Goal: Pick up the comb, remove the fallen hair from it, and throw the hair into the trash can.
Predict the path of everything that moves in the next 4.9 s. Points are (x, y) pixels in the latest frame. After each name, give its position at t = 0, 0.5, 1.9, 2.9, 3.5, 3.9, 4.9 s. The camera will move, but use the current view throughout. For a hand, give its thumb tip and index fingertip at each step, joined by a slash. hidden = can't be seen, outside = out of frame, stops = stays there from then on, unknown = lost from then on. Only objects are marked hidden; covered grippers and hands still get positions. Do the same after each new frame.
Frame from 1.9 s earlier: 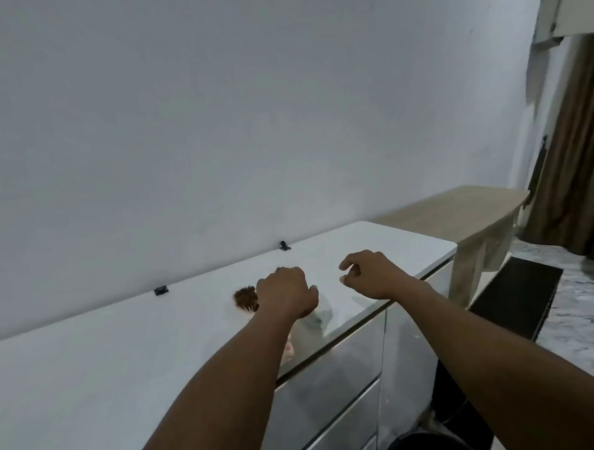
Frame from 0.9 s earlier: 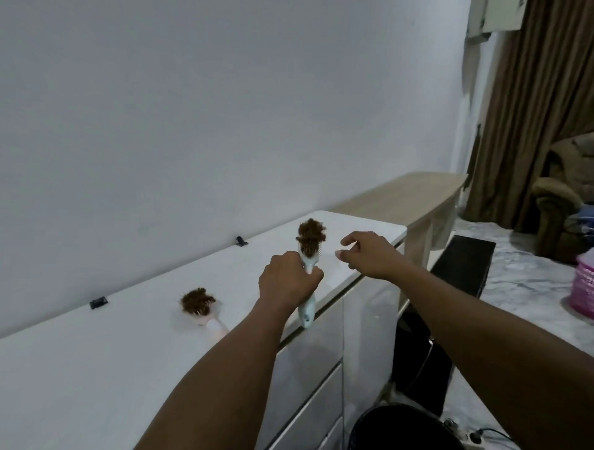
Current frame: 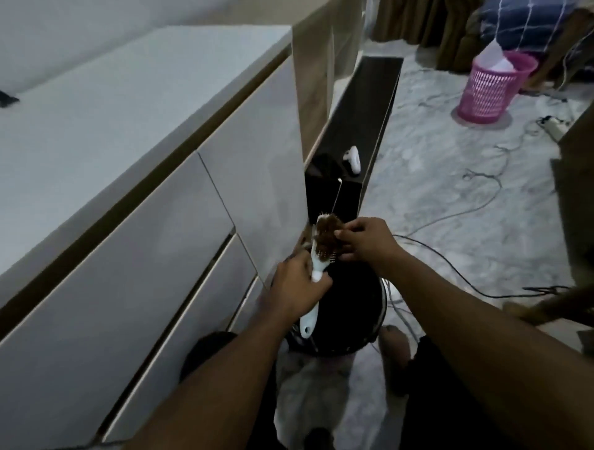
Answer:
light blue hairbrush: (317, 273) (316, 313) (322, 298) stops
clump of brown hair: (328, 235) (327, 286) (328, 273) (332, 271) (334, 273) (336, 272) (333, 266)
left hand: (325, 277)/(309, 277) (323, 305)/(309, 316) (326, 288)/(324, 295) stops
right hand: (336, 235)/(341, 236) (336, 285)/(340, 288) (323, 270)/(327, 268) (334, 264)/(334, 266) (332, 269)/(330, 269) (329, 270)/(330, 270) (320, 273)/(321, 271)

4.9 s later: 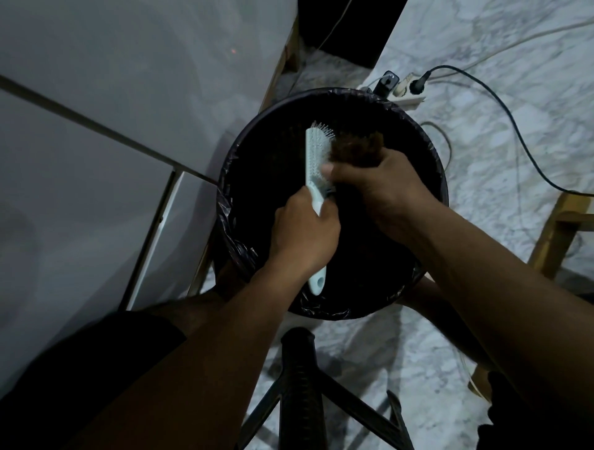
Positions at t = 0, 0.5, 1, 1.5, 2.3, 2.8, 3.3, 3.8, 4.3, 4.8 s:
light blue hairbrush: (316, 201) (320, 193) (309, 198) (338, 203) (323, 206) (341, 214) (334, 209) (347, 216) (303, 215) (263, 181)
clump of brown hair: (355, 151) (376, 154) hidden hidden hidden hidden hidden hidden hidden hidden
left hand: (329, 195)/(328, 205) (334, 183)/(335, 197) (323, 188)/(318, 204) (354, 200)/(350, 220) (335, 200)/(335, 215) (356, 213)/(350, 226) (350, 206)/(347, 219) (360, 220)/(358, 228) (314, 217)/(310, 226) (295, 184)/(229, 233)
right hand: (326, 168)/(327, 157) (343, 159)/(344, 154) (348, 189)/(358, 180) (346, 147)/(365, 142) (347, 147)/(362, 142) (366, 146)/(373, 161) (363, 127)/(363, 141) (374, 134)/(374, 153) (376, 159)/(371, 180) (363, 120)/(373, 74)

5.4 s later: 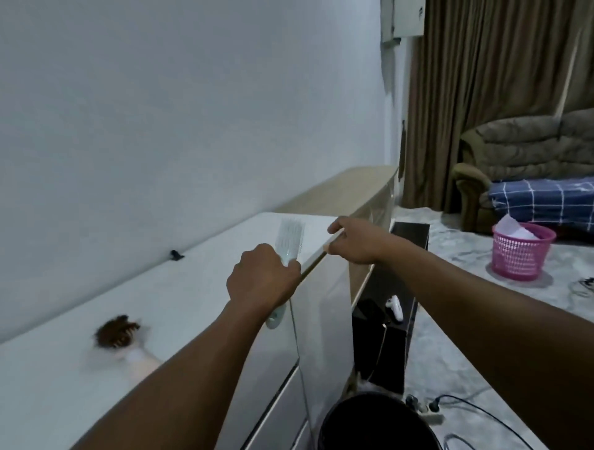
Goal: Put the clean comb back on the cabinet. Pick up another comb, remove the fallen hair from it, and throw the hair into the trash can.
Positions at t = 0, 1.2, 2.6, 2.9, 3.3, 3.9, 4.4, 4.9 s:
light blue hairbrush: (285, 262) (192, 326) (181, 329) (181, 329) (181, 329) hidden hidden hidden
pale pink hairbrush: (135, 355) (135, 355) (139, 293) (255, 269) (352, 330) (363, 445) (368, 443) (369, 448)
clump of brown hair: (116, 332) (116, 332) (163, 249) (267, 224) (358, 291) (371, 419) (374, 413) (378, 420)
left hand: (292, 259)/(277, 265) (187, 298)/(172, 298) (168, 279)/(156, 290) (272, 256)/(262, 268) (359, 318)/(350, 334) (368, 444)/outside (371, 433)/(363, 440) (375, 437)/(366, 440)
right hand: (322, 246)/(329, 231) (206, 284)/(215, 269) (208, 262)/(219, 244) (292, 222)/(310, 215) (368, 275)/(370, 290) (377, 420)/(381, 418) (380, 408)/(385, 409) (370, 415)/(376, 406)

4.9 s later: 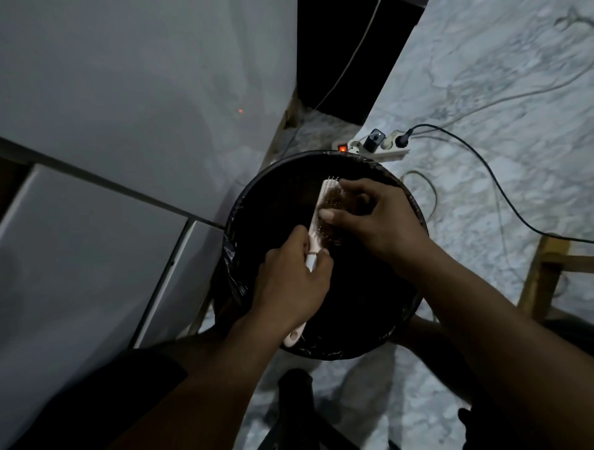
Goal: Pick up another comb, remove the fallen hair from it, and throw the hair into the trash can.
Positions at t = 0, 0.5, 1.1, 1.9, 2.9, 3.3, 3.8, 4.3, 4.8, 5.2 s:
pale pink hairbrush: (313, 255) (308, 250) (311, 249) (311, 248) (298, 240) (296, 237) (321, 240) (296, 234) (326, 240) (330, 242)
clump of brown hair: (334, 212) (328, 206) (335, 202) (344, 196) (373, 179) (354, 213) hidden hidden hidden hidden
left hand: (327, 247)/(308, 262) (320, 243)/(304, 256) (324, 240)/(308, 251) (322, 238)/(307, 252) (306, 228)/(294, 247) (303, 225)/(294, 244) (330, 233)/(315, 255) (301, 222)/(295, 241) (334, 233)/(323, 256) (337, 239)/(324, 260)
right hand: (321, 214)/(335, 186) (331, 187)/(339, 191) (344, 179)/(343, 188) (309, 206)/(325, 198) (350, 186)/(350, 187) (337, 233)/(353, 214) (326, 187)/(335, 220) (353, 196)/(348, 218) (336, 184)/(355, 184) (381, 163)/(365, 189)

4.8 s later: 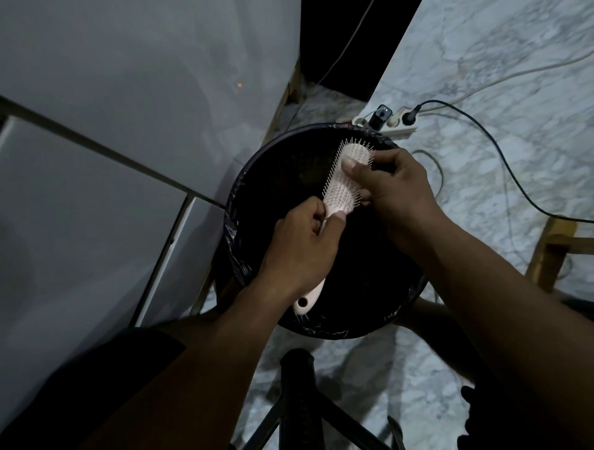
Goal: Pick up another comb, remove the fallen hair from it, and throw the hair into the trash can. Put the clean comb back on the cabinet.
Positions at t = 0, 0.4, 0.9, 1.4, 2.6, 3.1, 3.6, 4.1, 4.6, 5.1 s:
pale pink hairbrush: (330, 219) (335, 221) (335, 228) (322, 221) (323, 222) (329, 227) (291, 219) hidden hidden hidden
left hand: (341, 210)/(329, 234) (344, 216)/(330, 237) (345, 221)/(326, 238) (331, 216)/(317, 234) (331, 215)/(316, 237) (336, 222)/(321, 242) (316, 207)/(278, 238) unknown
right hand: (343, 158)/(363, 159) (391, 136)/(373, 164) (355, 154)/(368, 163) (383, 153)/(390, 166) (331, 181)/(348, 163) (390, 152)/(376, 177) (358, 196)/(369, 162) unknown

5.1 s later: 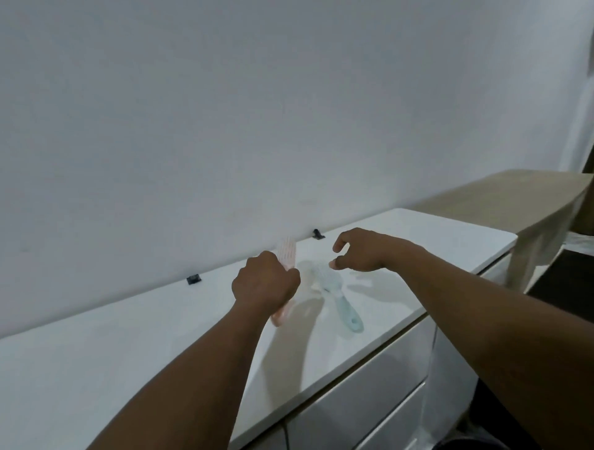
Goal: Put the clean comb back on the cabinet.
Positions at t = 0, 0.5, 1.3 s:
light blue hairbrush: (338, 297) (337, 298) (275, 306)
pale pink hairbrush: (284, 275) (286, 304) (233, 316)
left hand: (288, 270)/(275, 271) (291, 297)/(280, 298) (236, 307)/(224, 310)
right hand: (331, 263)/(337, 250) (322, 297)/(338, 280) (268, 306)/(274, 292)

